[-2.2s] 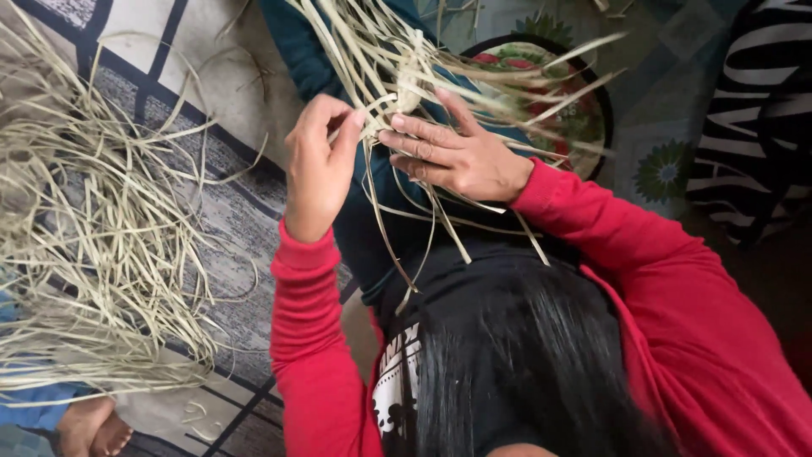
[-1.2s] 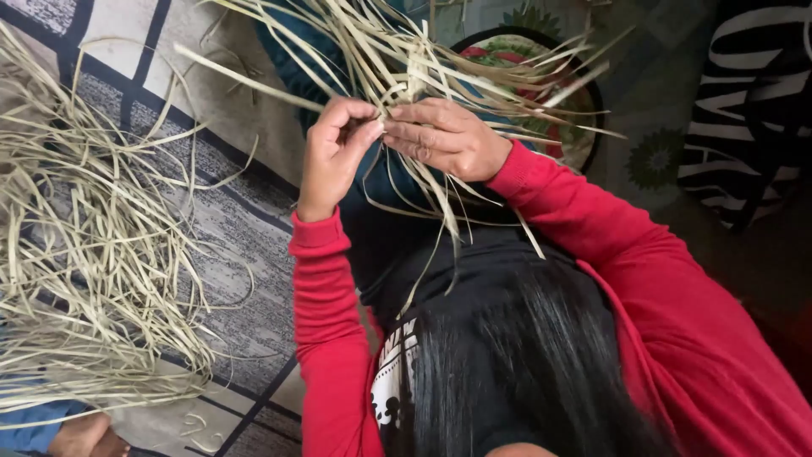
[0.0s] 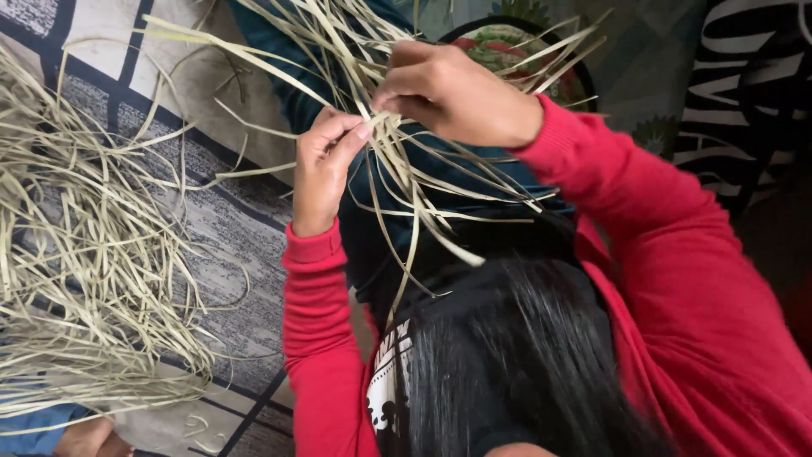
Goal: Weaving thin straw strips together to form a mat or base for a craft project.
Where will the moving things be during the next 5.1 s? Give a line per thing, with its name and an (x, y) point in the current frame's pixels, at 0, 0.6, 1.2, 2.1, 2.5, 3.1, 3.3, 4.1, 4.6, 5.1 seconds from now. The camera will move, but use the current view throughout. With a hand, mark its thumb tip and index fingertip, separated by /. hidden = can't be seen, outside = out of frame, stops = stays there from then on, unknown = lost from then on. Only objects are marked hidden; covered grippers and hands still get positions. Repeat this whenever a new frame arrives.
partly woven straw piece with loose strips: (386, 117) (387, 113) (390, 117) (387, 113) (391, 112) (395, 98) (387, 99) (382, 94) (385, 100) (384, 82)
left hand: (366, 132)/(372, 128) (371, 129)/(377, 126) (387, 134)/(387, 118) (368, 113)/(373, 110) (381, 121)/(385, 123) (381, 109)/(384, 105) (370, 98)/(376, 104) (378, 102)/(371, 92) (371, 109)/(336, 78) (357, 110)/(345, 104)
right hand: (396, 108)/(385, 105) (393, 124)/(379, 115) (393, 101)/(390, 96) (388, 113)/(379, 107) (387, 86)/(396, 85) (376, 67)/(382, 61) (396, 85)/(421, 87) (400, 94)/(384, 82) (353, 111)/(335, 108) (268, 193)/(274, 200)

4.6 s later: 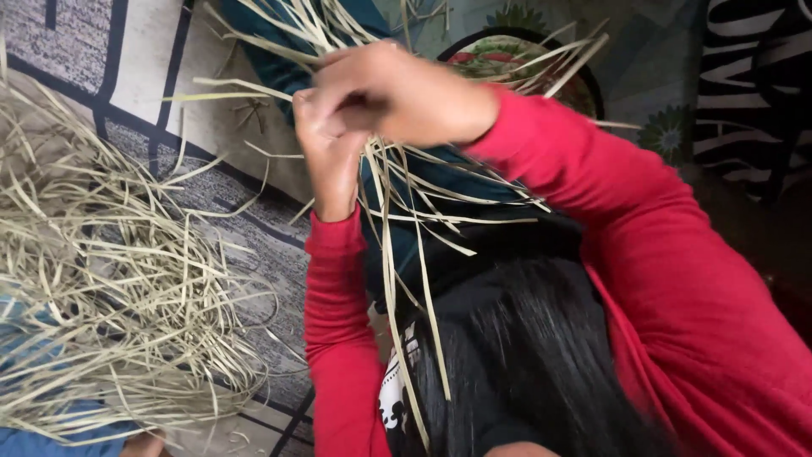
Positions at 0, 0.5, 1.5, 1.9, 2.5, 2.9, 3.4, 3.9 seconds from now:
partly woven straw piece with loose strips: (376, 122) (378, 102) (364, 128) (369, 135) (365, 137) (380, 139) stops
left hand: (367, 129)/(332, 104) (357, 131)/(346, 125) (333, 127)/(328, 128) (219, 172)/(266, 187) (349, 139)/(346, 142) (366, 147)/(370, 146) (367, 144)/(369, 144) (362, 145)/(372, 139)
right hand: (342, 137)/(324, 136) (275, 215)/(280, 222) (376, 126)/(347, 90) (379, 134)/(342, 94) (393, 132)/(338, 79) (373, 120)/(373, 116) (369, 129)/(369, 126) (371, 143)/(373, 137)

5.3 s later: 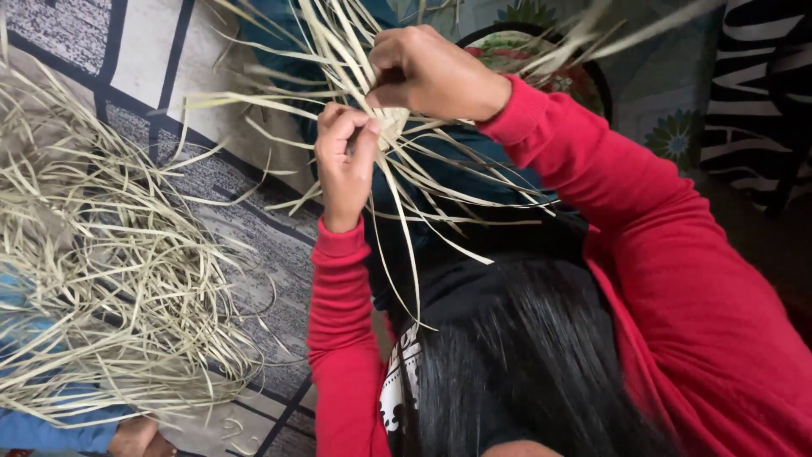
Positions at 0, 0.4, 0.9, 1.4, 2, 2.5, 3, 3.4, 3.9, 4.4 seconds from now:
left hand: (377, 126)/(375, 126) (371, 124)/(380, 121) (379, 129)/(379, 137) (384, 120)/(378, 115) (401, 131)/(393, 118) (360, 118)/(375, 125) (336, 123)/(279, 145) (368, 123)/(362, 130) (371, 128)/(370, 144) (377, 127)/(384, 143)
right hand: (380, 101)/(396, 94) (403, 136)/(392, 126) (372, 99)/(378, 93) (370, 95)/(374, 69) (380, 109)/(388, 113) (383, 115)/(359, 85) (401, 133)/(386, 116) (406, 125)/(373, 79) (413, 163)/(408, 167) (370, 109)/(384, 107)

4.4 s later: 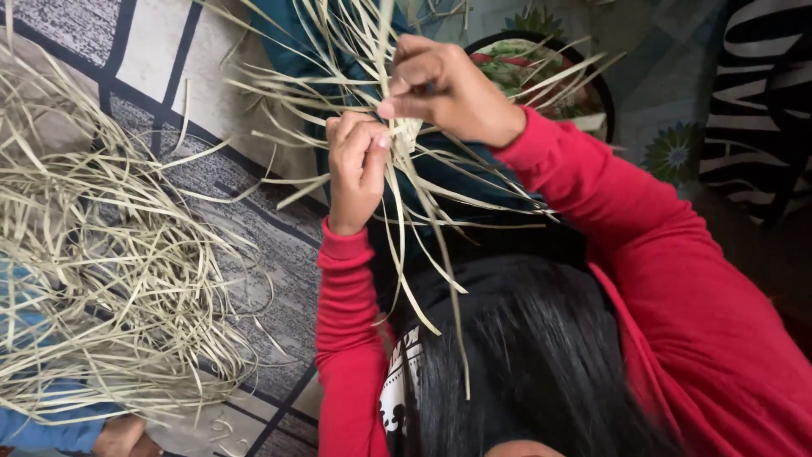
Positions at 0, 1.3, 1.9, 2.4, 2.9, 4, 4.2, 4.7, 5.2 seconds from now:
partly woven straw piece with loose strips: (402, 127) (399, 120) (389, 116) stops
left hand: (386, 131)/(392, 146) (396, 140)/(391, 134) (370, 122)/(377, 133) (382, 132)/(362, 116) (374, 119)/(358, 95) (367, 106)/(353, 105) (381, 109)/(373, 101) (378, 116)/(372, 100) (374, 117)/(373, 102)
right hand: (380, 112)/(394, 111) (366, 95)/(390, 81) (396, 173)/(403, 168) (393, 129)/(379, 108) (371, 116)/(371, 111) (402, 101)/(393, 94) (402, 101)/(394, 94) (399, 106)/(393, 97) (401, 113)/(389, 99)

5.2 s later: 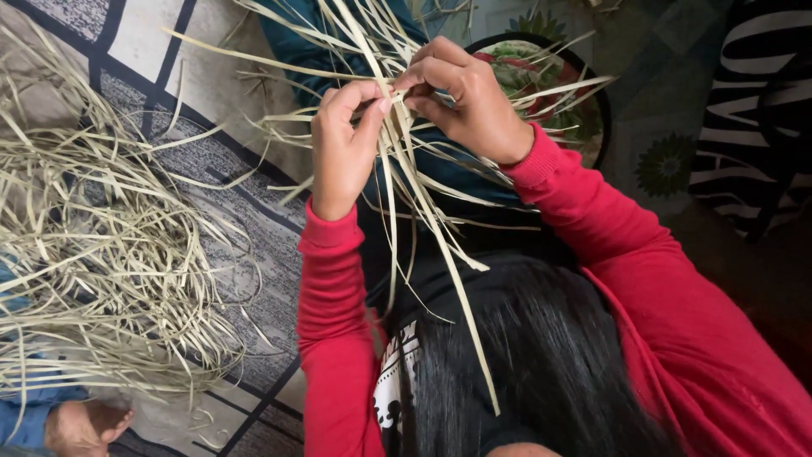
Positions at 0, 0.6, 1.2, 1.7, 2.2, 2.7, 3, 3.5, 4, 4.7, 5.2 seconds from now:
left hand: (384, 106)/(384, 91) (377, 110)/(384, 99) (386, 111)/(392, 94) (385, 111)/(387, 93) (398, 116)/(392, 107) (394, 110)/(392, 102) (393, 103)/(386, 94) (392, 108)/(382, 98) (392, 129)/(389, 102) (383, 108)/(381, 108) (389, 105)/(386, 106)
right hand: (412, 104)/(401, 88) (412, 133)/(400, 100) (399, 114)/(404, 111) (412, 141)/(398, 123) (402, 105)/(383, 96) (411, 103)/(410, 97) (418, 109)/(420, 102) (427, 112)/(434, 97) (398, 125)/(378, 117) (389, 83)/(398, 81) (408, 139)/(403, 123)

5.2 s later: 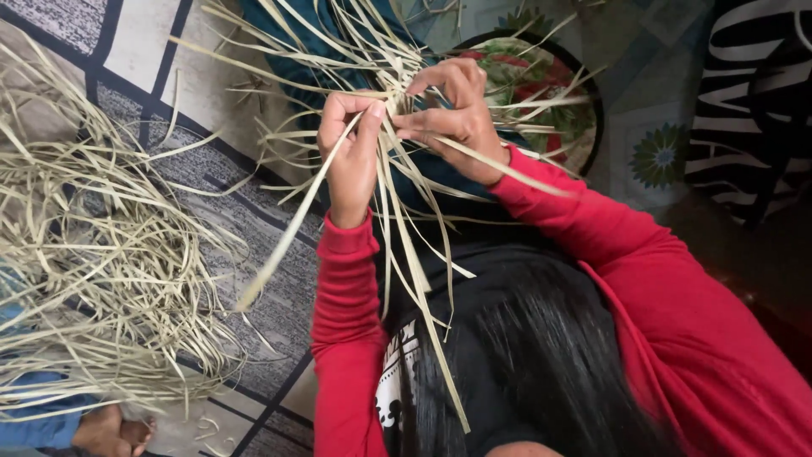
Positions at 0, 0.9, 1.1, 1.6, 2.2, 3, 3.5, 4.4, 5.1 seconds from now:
partly woven straw piece with loose strips: (396, 104) (404, 109) (403, 110) (397, 113) (402, 115) (398, 112) (400, 115) (408, 121) (406, 114)
left hand: (378, 107)/(375, 109) (406, 115)/(368, 99) (399, 113)/(389, 104) (387, 112)/(378, 107) (395, 108)/(377, 93) (381, 101)/(381, 98) (386, 101)/(381, 97) (403, 111)/(399, 106) (292, 98)/(258, 93)
right hand: (398, 141)/(393, 125) (386, 89)/(385, 85) (393, 84)/(397, 82) (402, 103)/(404, 92) (398, 98)/(404, 94) (407, 91)/(406, 84) (407, 105)/(409, 101) (407, 118)/(405, 105) (398, 109)/(419, 98)

